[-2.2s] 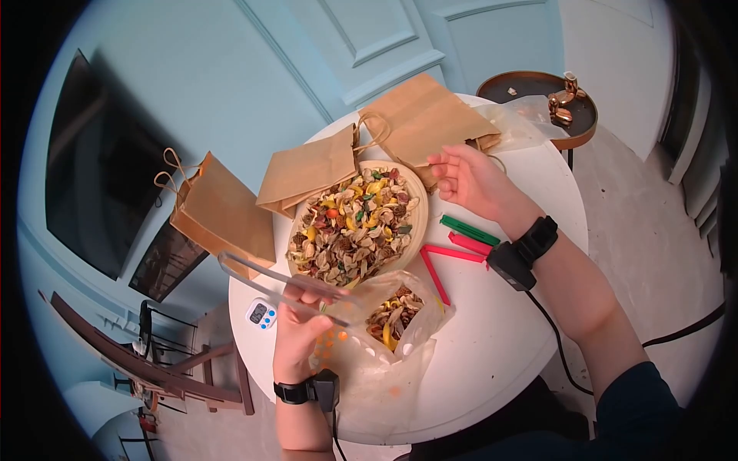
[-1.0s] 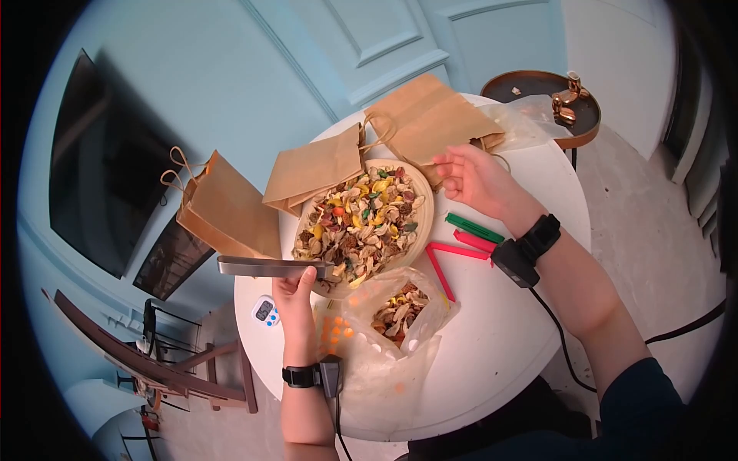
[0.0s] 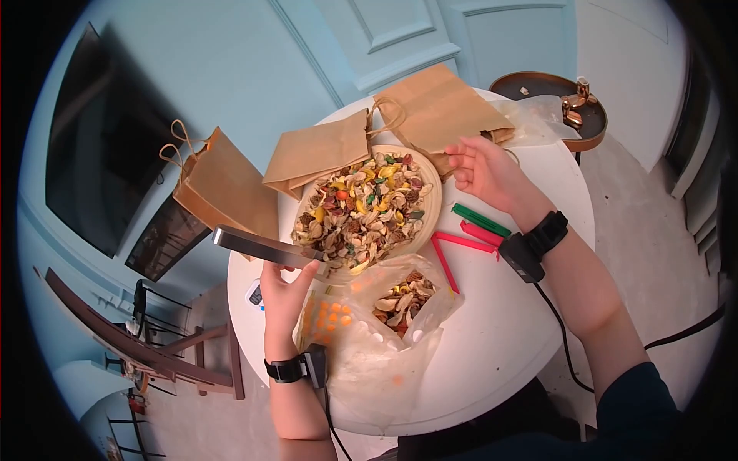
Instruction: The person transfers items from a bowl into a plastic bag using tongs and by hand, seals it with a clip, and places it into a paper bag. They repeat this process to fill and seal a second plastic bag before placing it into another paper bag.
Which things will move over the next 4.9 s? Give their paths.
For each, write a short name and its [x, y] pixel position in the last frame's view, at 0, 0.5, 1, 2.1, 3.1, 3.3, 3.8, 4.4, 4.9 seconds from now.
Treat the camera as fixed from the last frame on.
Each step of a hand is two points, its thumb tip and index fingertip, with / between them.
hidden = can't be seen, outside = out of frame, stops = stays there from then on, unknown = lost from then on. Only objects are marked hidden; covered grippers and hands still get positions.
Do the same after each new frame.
metal tongs: [270, 250] [287, 246] [279, 259] [288, 247] [267, 251] [277, 249] [287, 248] [295, 275] [281, 216]
left hand: [316, 264]/[300, 254] [325, 261]/[313, 253] [318, 269]/[303, 255] [324, 256]/[314, 253] [309, 254]/[295, 246] [318, 255]/[302, 246] [326, 251]/[314, 242] [354, 290]/[326, 261] [326, 235]/[310, 221]

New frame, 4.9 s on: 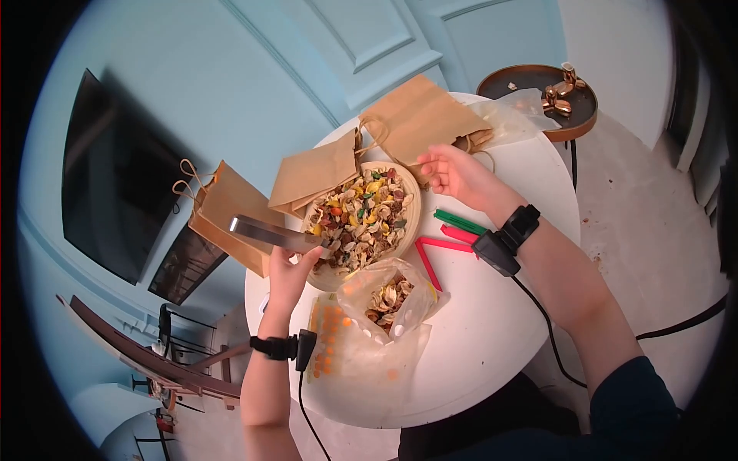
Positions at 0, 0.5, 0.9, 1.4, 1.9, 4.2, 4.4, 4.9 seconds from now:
metal tongs: [279, 236] [298, 229] [263, 237] [268, 229] [295, 215] [278, 257] [297, 233] [299, 223]
left hand: [318, 249]/[304, 238] [328, 245]/[315, 235] [309, 249]/[299, 235] [315, 247]/[301, 229] [327, 232]/[314, 218] [333, 282]/[314, 257] [334, 255]/[323, 241] [334, 242]/[322, 230]

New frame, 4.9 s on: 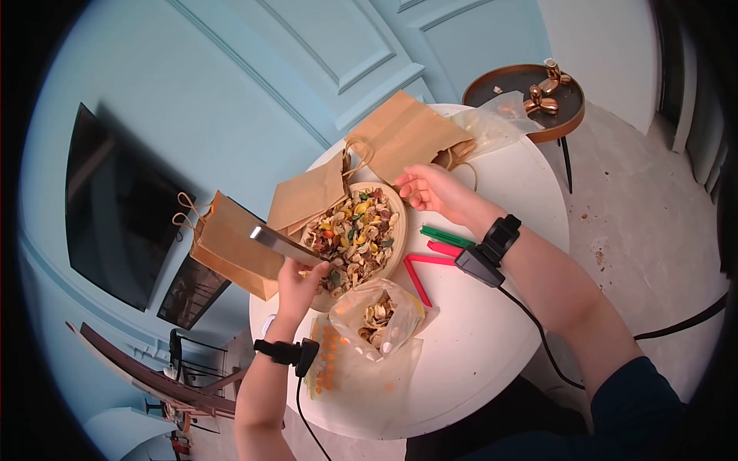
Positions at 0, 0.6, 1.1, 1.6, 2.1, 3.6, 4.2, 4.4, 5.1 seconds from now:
metal tongs: [291, 249] [284, 308] [301, 247] [281, 245] [257, 272] [297, 255] stops
left hand: [325, 265]/[313, 254] [334, 328]/[315, 308] [337, 269]/[324, 250] [322, 263]/[311, 251] [301, 289]/[288, 275] [319, 274]/[310, 262] stops

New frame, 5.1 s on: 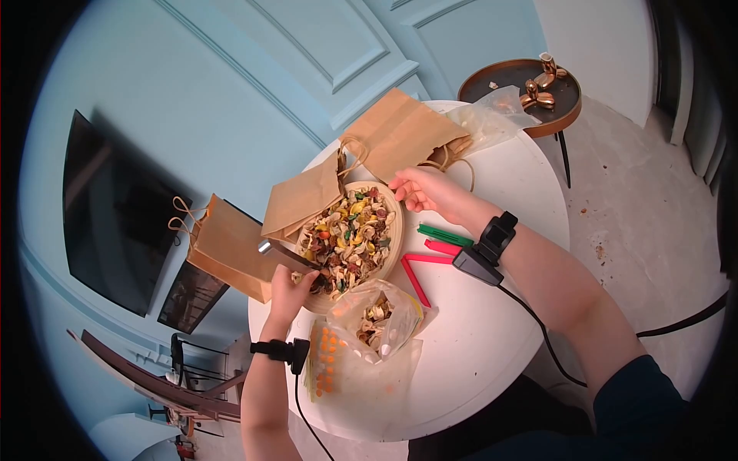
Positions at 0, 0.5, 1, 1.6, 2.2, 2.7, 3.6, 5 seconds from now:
metal tongs: [292, 258] [268, 260] [292, 256] [255, 257] [248, 263] [273, 244] [267, 292] [286, 312]
left hand: [313, 275]/[303, 261] [301, 272]/[291, 264] [322, 272]/[310, 259] [294, 266]/[283, 254] [293, 270]/[277, 258] [301, 252]/[288, 245] [312, 304]/[295, 284] [345, 334]/[320, 301]

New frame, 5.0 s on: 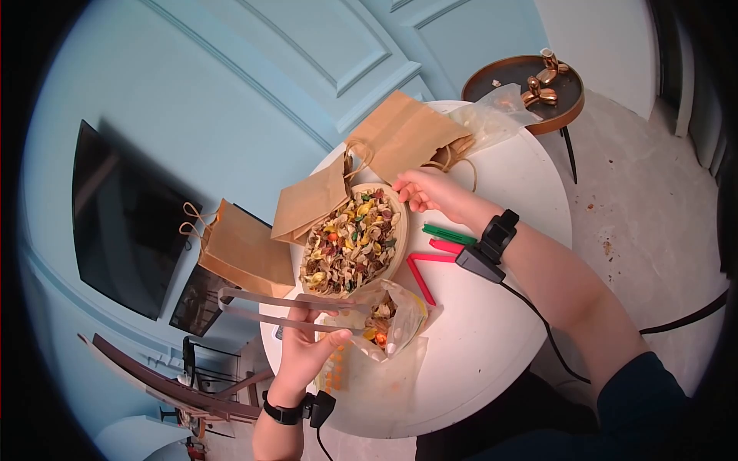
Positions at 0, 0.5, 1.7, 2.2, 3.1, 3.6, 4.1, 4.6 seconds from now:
metal tongs: [294, 311] [294, 246] [313, 248] [269, 260] [299, 258] [301, 249] [265, 288] [285, 262]
left hand: [351, 332]/[326, 300] [329, 261]/[316, 249] [349, 268]/[334, 248] [312, 269]/[300, 259] [334, 272]/[319, 257] [334, 266]/[319, 252] [312, 300]/[294, 278] [325, 275]/[311, 259]

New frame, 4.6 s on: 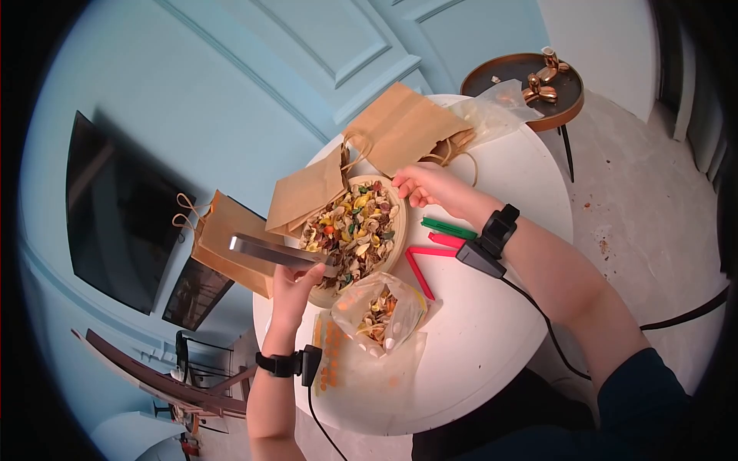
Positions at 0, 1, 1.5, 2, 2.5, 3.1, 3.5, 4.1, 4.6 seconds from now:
metal tongs: [280, 255] [262, 275] [272, 266] [301, 250] [265, 268] [286, 248] [314, 236] [271, 261] [283, 255]
left hand: [322, 268]/[308, 252] [310, 286]/[296, 270] [318, 278]/[306, 265] [335, 265]/[321, 253] [315, 278]/[296, 263] [333, 265]/[317, 252] [351, 255]/[335, 238] [317, 272]/[302, 258] [331, 275]/[313, 260]

